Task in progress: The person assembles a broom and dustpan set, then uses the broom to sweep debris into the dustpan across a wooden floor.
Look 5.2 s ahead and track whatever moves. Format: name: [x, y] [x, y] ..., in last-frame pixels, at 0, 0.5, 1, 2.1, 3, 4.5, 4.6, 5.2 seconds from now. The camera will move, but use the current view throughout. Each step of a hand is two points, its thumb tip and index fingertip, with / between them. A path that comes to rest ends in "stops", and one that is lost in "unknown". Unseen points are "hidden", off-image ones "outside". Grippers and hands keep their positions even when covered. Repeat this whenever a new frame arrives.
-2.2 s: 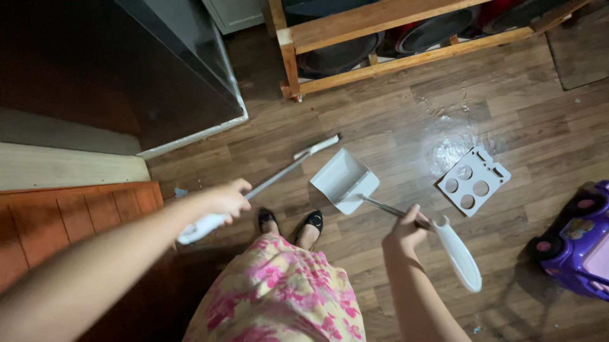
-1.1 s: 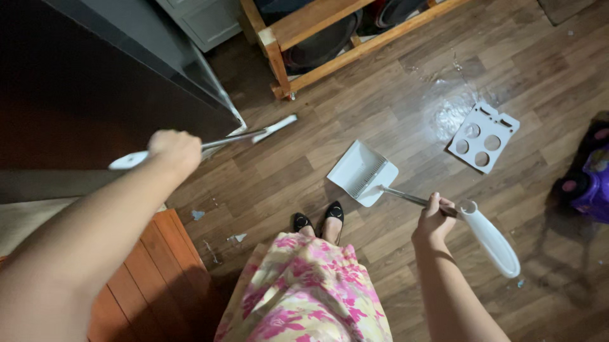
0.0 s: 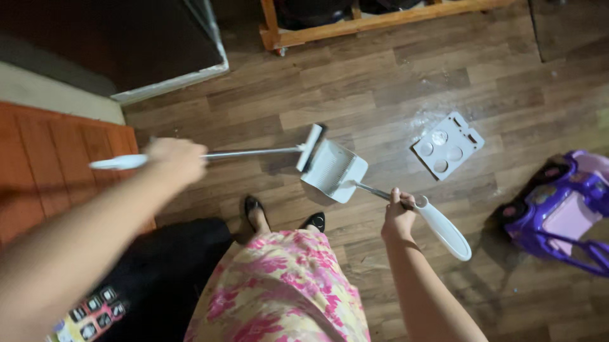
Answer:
white broom with metal handle: [228, 154] [189, 223] [158, 226] [182, 174] [264, 185] [229, 133] [217, 111] [276, 75]
white long-handled dustpan: [375, 191] [360, 196] [347, 197] [374, 206] [378, 205] [389, 203] [391, 198] [380, 172]
left hand: [198, 166]/[191, 165] [169, 237]/[168, 238] [139, 238]/[136, 245] [155, 190]/[155, 191] [237, 193]/[234, 191] [201, 144]/[195, 144] [185, 117]/[180, 119] [244, 68]/[242, 71]
right hand: [396, 190]/[397, 195] [382, 195]/[384, 200] [361, 196]/[364, 201] [401, 204]/[403, 208] [398, 197]/[398, 200] [424, 191]/[416, 193] [427, 191]/[424, 191] [410, 169]/[404, 171]

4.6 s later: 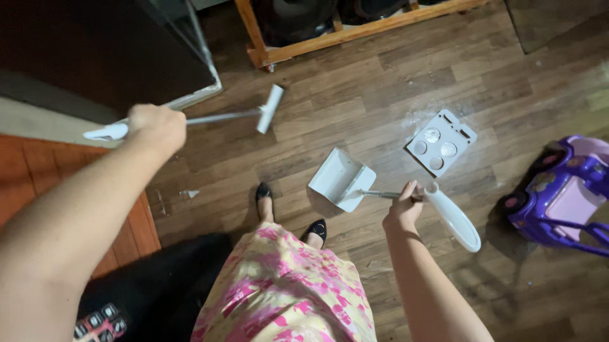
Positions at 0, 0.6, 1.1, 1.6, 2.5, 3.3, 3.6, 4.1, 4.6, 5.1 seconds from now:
white broom with metal handle: [202, 121] [255, 84] [259, 60] [256, 6] [284, 64] [319, 141] [308, 100] [315, 68] [338, 14] outside
white long-handled dustpan: [381, 194] [368, 170] [368, 158] [362, 157] [380, 210] [398, 239] [402, 234] [399, 203] [398, 201] [407, 202]
left hand: [171, 128]/[167, 131] [224, 80]/[224, 83] [235, 56]/[233, 57] [232, 0]/[229, 2] [261, 61]/[257, 61] [294, 134]/[291, 134] [275, 96]/[278, 91] [293, 53]/[290, 56] [318, 6]/[313, 7] outside
right hand: [413, 183]/[412, 185] [396, 164]/[391, 167] [379, 157]/[385, 162] [370, 156]/[366, 163] [405, 221]/[401, 224] [425, 247]/[418, 249] [433, 241]/[426, 242] [425, 215]/[420, 218] [428, 224]/[422, 226] [435, 225]/[428, 227]

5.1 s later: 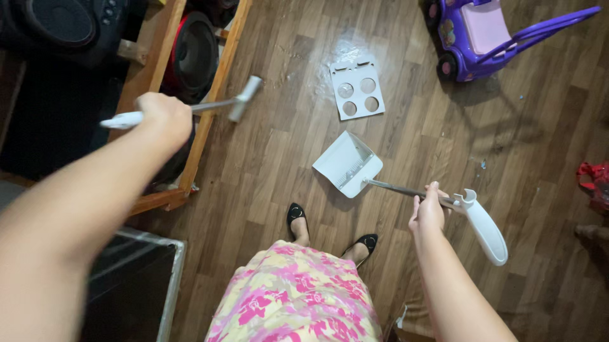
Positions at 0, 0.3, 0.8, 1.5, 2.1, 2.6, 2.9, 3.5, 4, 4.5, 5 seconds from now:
white broom with metal handle: [198, 108] [239, 109] [229, 83] [273, 98] [261, 118] [296, 118] [237, 110] [241, 15] outside outside outside
white long-handled dustpan: [398, 189] [405, 191] [421, 189] [456, 173] [462, 168] [457, 164] [455, 156] [444, 119] [440, 99] [436, 85] [434, 85]
left hand: [178, 122]/[175, 120] [222, 120]/[217, 117] [212, 99]/[208, 99] [258, 114]/[252, 111] [245, 130]/[237, 129] [274, 141]/[274, 133] [225, 119]/[217, 119] [222, 22]/[215, 23] outside outside outside
right hand: [435, 185]/[432, 190] [442, 192]/[440, 196] [464, 183]/[461, 187] [492, 165]/[489, 171] [498, 159]/[493, 162] [493, 152]/[489, 157] [491, 145]/[487, 149] [481, 111]/[476, 116] [472, 91]/[469, 96] [467, 78]/[465, 84] [459, 81]/[457, 88]

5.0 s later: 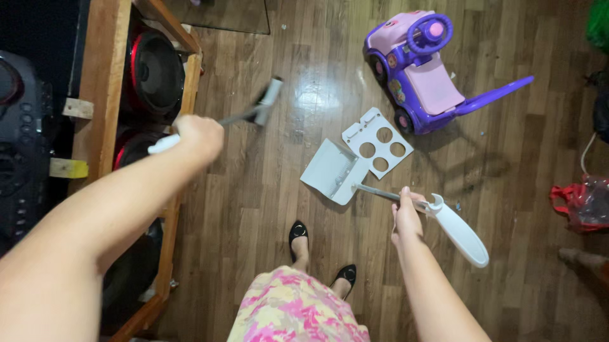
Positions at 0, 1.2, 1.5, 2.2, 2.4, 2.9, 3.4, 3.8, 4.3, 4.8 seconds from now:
white broom with metal handle: [228, 122] [216, 208] [239, 235] [328, 268] [319, 287] [314, 299] [273, 324] [328, 283] [301, 290] [328, 288]
white long-handled dustpan: [383, 194] [412, 261] [427, 285] [430, 295] [429, 296] [427, 295] [425, 292] [431, 307] [424, 340] outside
left hand: [210, 138]/[208, 137] [190, 221]/[187, 214] [210, 259]/[210, 245] [324, 317]/[317, 312] [306, 320]/[307, 306] [315, 325]/[307, 327] outside [325, 311]/[323, 306] [291, 326]/[288, 310] [319, 305]/[308, 307]
right hand: [406, 190]/[405, 195] [448, 265]/[447, 268] [462, 286]/[461, 288] [461, 296]/[460, 296] [460, 297]/[458, 298] [455, 292]/[455, 291] [451, 290]/[449, 289] [461, 313]/[461, 315] outside outside

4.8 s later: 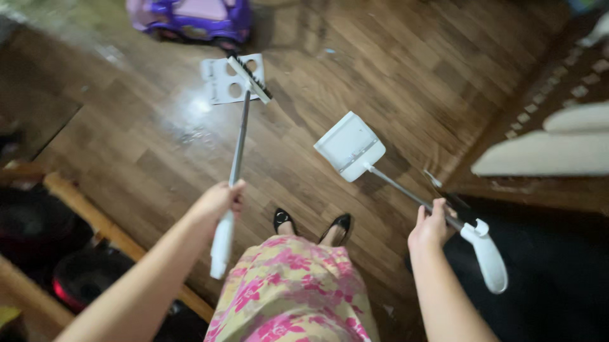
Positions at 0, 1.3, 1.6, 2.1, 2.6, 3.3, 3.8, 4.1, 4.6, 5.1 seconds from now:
white broom with metal handle: [235, 166] [359, 204] [424, 244] [374, 191] [372, 207] [362, 205] [352, 231] [274, 178] [372, 180] [406, 168]
white long-handled dustpan: [402, 189] [439, 287] [444, 299] [461, 302] [462, 313] [447, 330] outside [433, 336] [452, 282] [469, 250]
left hand: [244, 182]/[241, 193] [349, 224]/[351, 223] [413, 258]/[414, 254] [369, 210]/[366, 208] [361, 219]/[357, 219] [353, 215]/[346, 216] [327, 240]/[327, 236] [263, 197]/[262, 193] [353, 209]/[356, 209] [387, 181]/[382, 181]
right hand: [441, 201]/[448, 206] [474, 307]/[475, 312] [471, 315]/[470, 319] [486, 315]/[484, 322] [487, 329]/[485, 334] outside outside outside [486, 299]/[488, 305] [489, 261]/[484, 265]

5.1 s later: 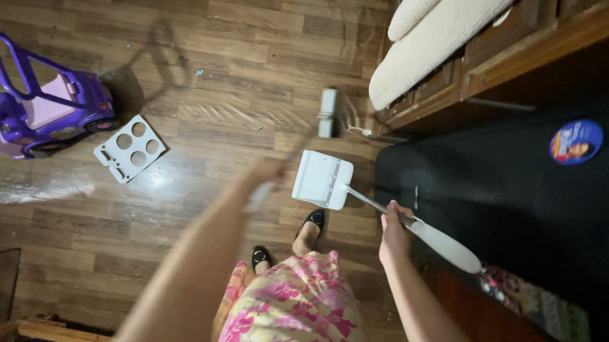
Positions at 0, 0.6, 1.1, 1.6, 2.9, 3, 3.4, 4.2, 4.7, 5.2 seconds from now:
white broom with metal handle: [295, 152] [307, 117] [195, 86] [281, 48] [245, 4] outside outside outside outside outside
white long-handled dustpan: [373, 203] [374, 158] [360, 114] [349, 73] [376, 6] [377, 3] outside outside outside outside
left hand: [283, 174]/[281, 176] [304, 134]/[306, 139] [198, 108]/[197, 115] [269, 61]/[269, 72] [234, 13]/[237, 24] [228, 7]/[229, 17] outside outside outside outside
right hand: [395, 205]/[394, 211] [393, 156]/[395, 159] [383, 107]/[384, 112] [373, 63]/[377, 66] outside/[400, 2] outside outside outside outside outside

